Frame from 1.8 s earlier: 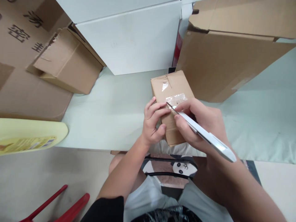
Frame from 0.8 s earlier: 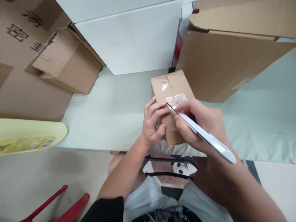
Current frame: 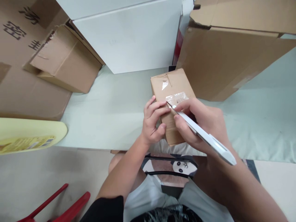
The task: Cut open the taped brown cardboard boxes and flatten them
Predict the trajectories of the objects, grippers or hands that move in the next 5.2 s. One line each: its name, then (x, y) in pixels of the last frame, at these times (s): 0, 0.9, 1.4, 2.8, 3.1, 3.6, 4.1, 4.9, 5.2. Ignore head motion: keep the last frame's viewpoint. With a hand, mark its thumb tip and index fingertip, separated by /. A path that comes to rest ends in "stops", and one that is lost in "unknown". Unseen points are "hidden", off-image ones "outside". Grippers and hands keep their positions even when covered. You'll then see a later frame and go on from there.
small taped brown cardboard box: (174, 102) (174, 102) (174, 102) (179, 107) stops
white utility knife: (204, 136) (203, 137) (203, 136) (237, 127) (226, 111) (219, 110) (212, 108) stops
left hand: (166, 126)/(170, 110) (166, 126)/(170, 110) (166, 127)/(170, 110) (164, 121)/(167, 112) (162, 120)/(165, 113) (159, 120)/(162, 115) (156, 119)/(158, 119) (154, 123)/(159, 120) (154, 123)/(158, 120)
right hand: (175, 117)/(176, 115) (176, 117)/(177, 117) (175, 117)/(176, 117) (196, 110)/(197, 107) (205, 98)/(211, 93) (212, 92)/(211, 96) (198, 95)/(201, 96) (193, 96)/(201, 97) (193, 96)/(201, 97)

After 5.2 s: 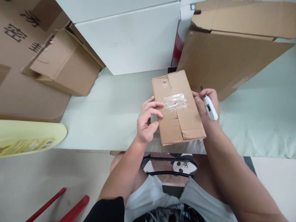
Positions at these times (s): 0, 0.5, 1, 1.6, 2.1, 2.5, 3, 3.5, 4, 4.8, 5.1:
small taped brown cardboard box: (178, 107) (178, 107) (178, 106) (171, 105) (151, 105) (157, 105) (163, 104) (163, 101) (158, 107) (185, 128) (183, 128)
white utility knife: (210, 106) (207, 107) (204, 107) (199, 111) (189, 109) (194, 109) (197, 108) (195, 107) (186, 111) outside (284, 122)
left hand: (155, 123)/(160, 119) (156, 122)/(161, 119) (158, 117)/(162, 118) (159, 120)/(160, 106) (130, 104)/(130, 107) (133, 103)/(138, 98) (143, 107)/(142, 97) (145, 114)/(146, 94) (149, 138)/(149, 104) (171, 135)/(171, 111) (172, 137)/(171, 117)
right hand: (193, 96)/(200, 97) (190, 98)/(200, 98) (188, 98)/(199, 99) (183, 103)/(192, 101) (175, 108)/(183, 104) (179, 106)/(189, 104) (183, 105)/(194, 102) (179, 106)/(191, 101) (178, 113)/(184, 104) outside/(292, 81) (238, 118)/(239, 123)

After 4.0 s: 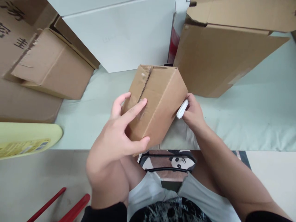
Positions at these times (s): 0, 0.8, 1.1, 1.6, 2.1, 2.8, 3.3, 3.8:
small taped brown cardboard box: (155, 105) (182, 126) (179, 125) (174, 127) (173, 127) (174, 127) (177, 126) (154, 106)
white utility knife: (183, 109) outside (278, 117) (233, 123) (229, 128) (233, 132) (250, 113) (239, 112)
left hand: (146, 136)/(145, 102) (168, 132)/(167, 108) (169, 134)/(167, 114) (169, 134)/(169, 115) (169, 134)/(169, 116) (169, 133)/(170, 116) (169, 131)/(168, 112) (135, 103)/(133, 97)
right hand: (175, 110)/(180, 101) outside/(285, 76) (233, 114)/(234, 119) (187, 128)/(197, 133) (182, 130)/(193, 133) (185, 128)/(195, 130) (196, 112)/(201, 111) (224, 92)/(236, 92)

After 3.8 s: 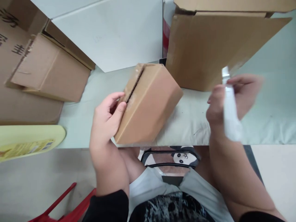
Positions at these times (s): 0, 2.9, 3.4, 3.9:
small taped brown cardboard box: (147, 104) hidden hidden (158, 85)

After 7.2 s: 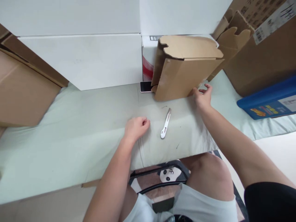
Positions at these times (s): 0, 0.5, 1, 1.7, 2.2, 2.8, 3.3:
large brown cardboard box with notched flaps: (185, 69) (181, 68) (178, 78) (144, 113) (136, 88) outside hidden
left hand: (147, 122)/(143, 128) (147, 119)/(146, 120) (124, 101)/(126, 101) (102, 103)/(124, 105) (117, 109)/(118, 106) (135, 113)/(131, 119) (135, 114)/(127, 123)
right hand: (192, 89)/(202, 85) (198, 77)/(195, 80) (194, 82)/(185, 84) (170, 105)/(179, 98) (191, 108)/(183, 106) outside unknown

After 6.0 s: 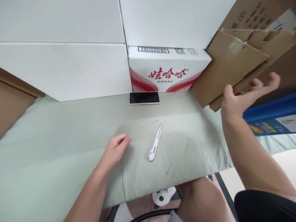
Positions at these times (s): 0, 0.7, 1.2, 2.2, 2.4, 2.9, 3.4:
large brown cardboard box with notched flaps: (231, 67) (224, 67) (214, 64) (186, 81) (186, 81) hidden hidden
open brown cardboard box: (13, 108) (13, 108) (13, 108) (13, 108) (13, 108) (16, 109) (129, 134)
left hand: (130, 136)/(122, 145) (131, 138)/(122, 146) (134, 138)/(123, 146) (89, 167)/(78, 172) (58, 170)/(47, 179) outside unknown
right hand: (221, 90)/(258, 73) (205, 91)/(207, 89) (196, 88)/(198, 84) (186, 123)/(195, 132) (114, 122)/(120, 124) outside outside/(55, 210)

